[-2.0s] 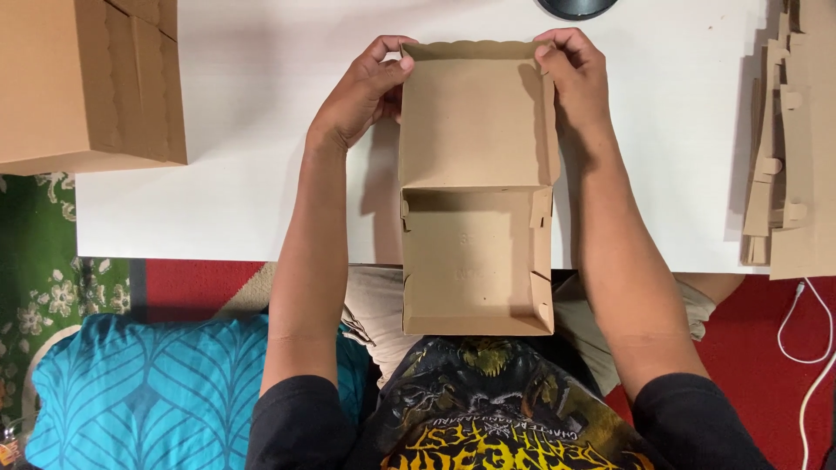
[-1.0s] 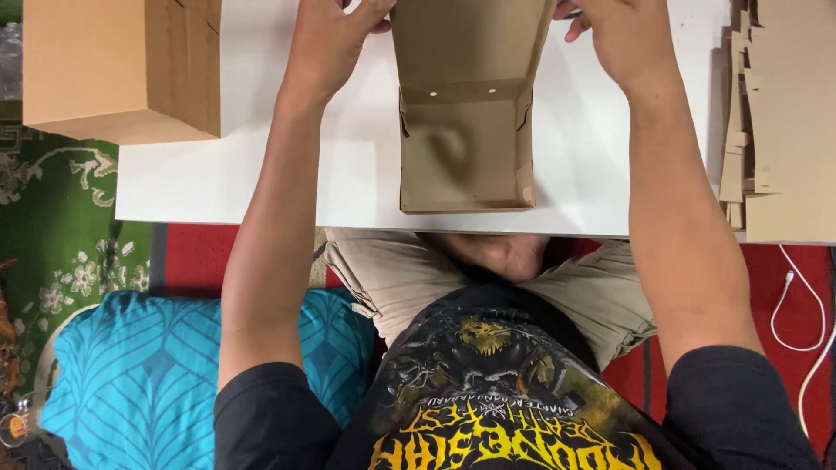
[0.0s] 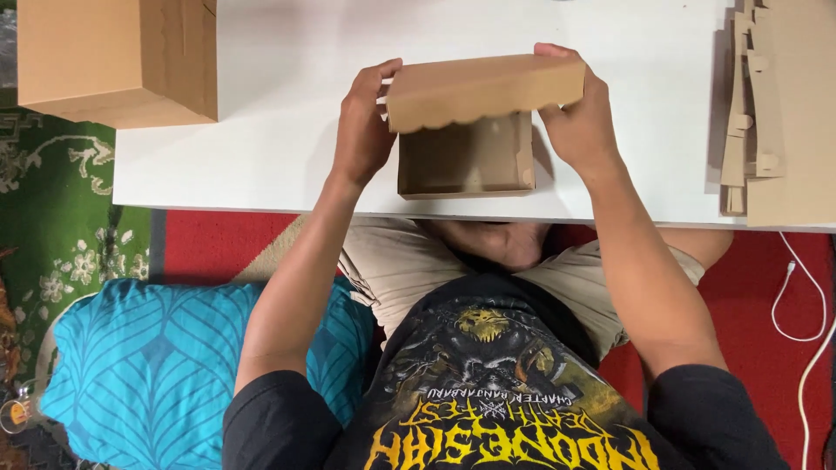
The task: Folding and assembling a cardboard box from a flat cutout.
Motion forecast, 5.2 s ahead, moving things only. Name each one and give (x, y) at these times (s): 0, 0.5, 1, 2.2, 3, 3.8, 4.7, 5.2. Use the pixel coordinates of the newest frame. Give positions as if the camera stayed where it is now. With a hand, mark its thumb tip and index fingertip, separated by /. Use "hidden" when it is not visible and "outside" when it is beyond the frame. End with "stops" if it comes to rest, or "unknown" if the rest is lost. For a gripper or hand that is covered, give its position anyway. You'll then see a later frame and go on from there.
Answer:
brown cardboard box with scalloped lid: (473, 127) (475, 134) (474, 131) (474, 98) (477, 118) (479, 127) stops
left hand: (407, 105)/(402, 66) (392, 129)/(406, 86) (393, 192)/(385, 120) (401, 50)/(397, 32) (403, 89)/(403, 62) (437, 201)/(416, 145) (415, 210)/(412, 152) (464, 127)/(452, 78)
right hand: (536, 96)/(536, 53) (533, 114)/(522, 77) (575, 157)/(560, 113) (545, 31)/(546, 30) (550, 78)/(549, 76) (523, 194)/(540, 145) (509, 203)/(540, 156) (519, 134)/(542, 78)

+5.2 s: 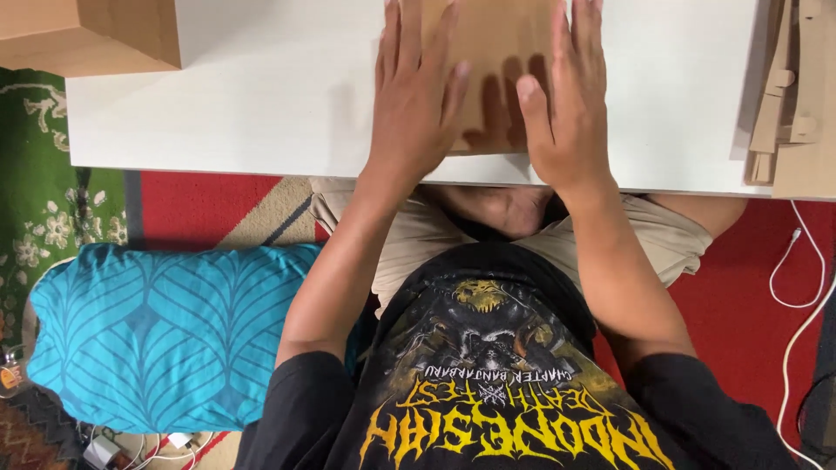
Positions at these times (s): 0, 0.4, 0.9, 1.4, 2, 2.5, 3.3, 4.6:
brown cardboard box with scalloped lid: (486, 76) (479, 74) (485, 77) (488, 75) (491, 77) (509, 63) (512, 67) (490, 58)
left hand: (465, 71)/(452, 9) (452, 26)/outside (391, 16)/outside (467, 147)/(464, 91) (394, 158)/(413, 94) (427, 152)/(421, 117) (424, 65)/(411, 32) (437, 78)/(412, 41)
right hand: (527, 78)/(558, 7) (510, 40)/outside (578, 33)/(568, 6) (497, 141)/(514, 90) (538, 141)/(558, 89) (565, 137)/(590, 108) (540, 95)/(604, 29) (526, 91)/(558, 34)

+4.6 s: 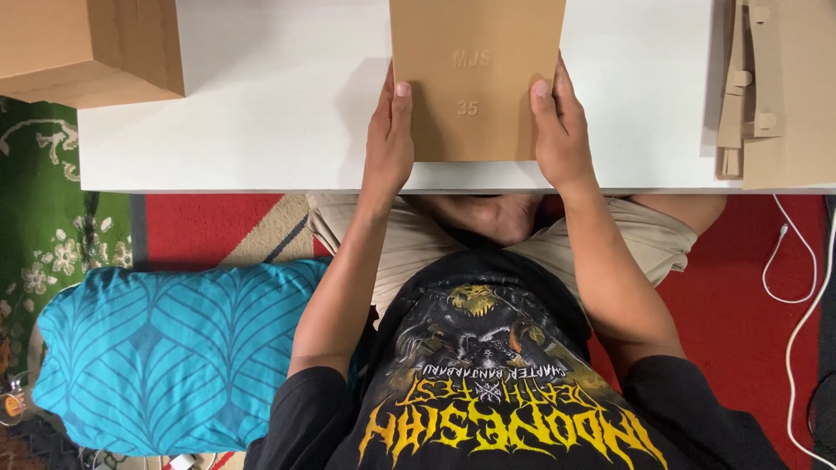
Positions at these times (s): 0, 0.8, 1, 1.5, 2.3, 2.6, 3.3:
brown cardboard box with scalloped lid: (475, 78) (467, 73) (469, 71) (468, 74) (468, 60) (450, 86) (455, 95)
left hand: (427, 99)/(403, 66) (396, 90)/(391, 58) (395, 90)/(394, 59) (393, 91)/(393, 62) (371, 109)/(362, 43) (347, 123)/(364, 89) (407, 50)/(376, 29)
right hand: (511, 107)/(537, 54) (523, 110)/(537, 56) (534, 96)/(540, 51) (531, 84)/(538, 44) (523, 120)/(553, 35) (519, 162)/(538, 90) (484, 71)/(535, 16)

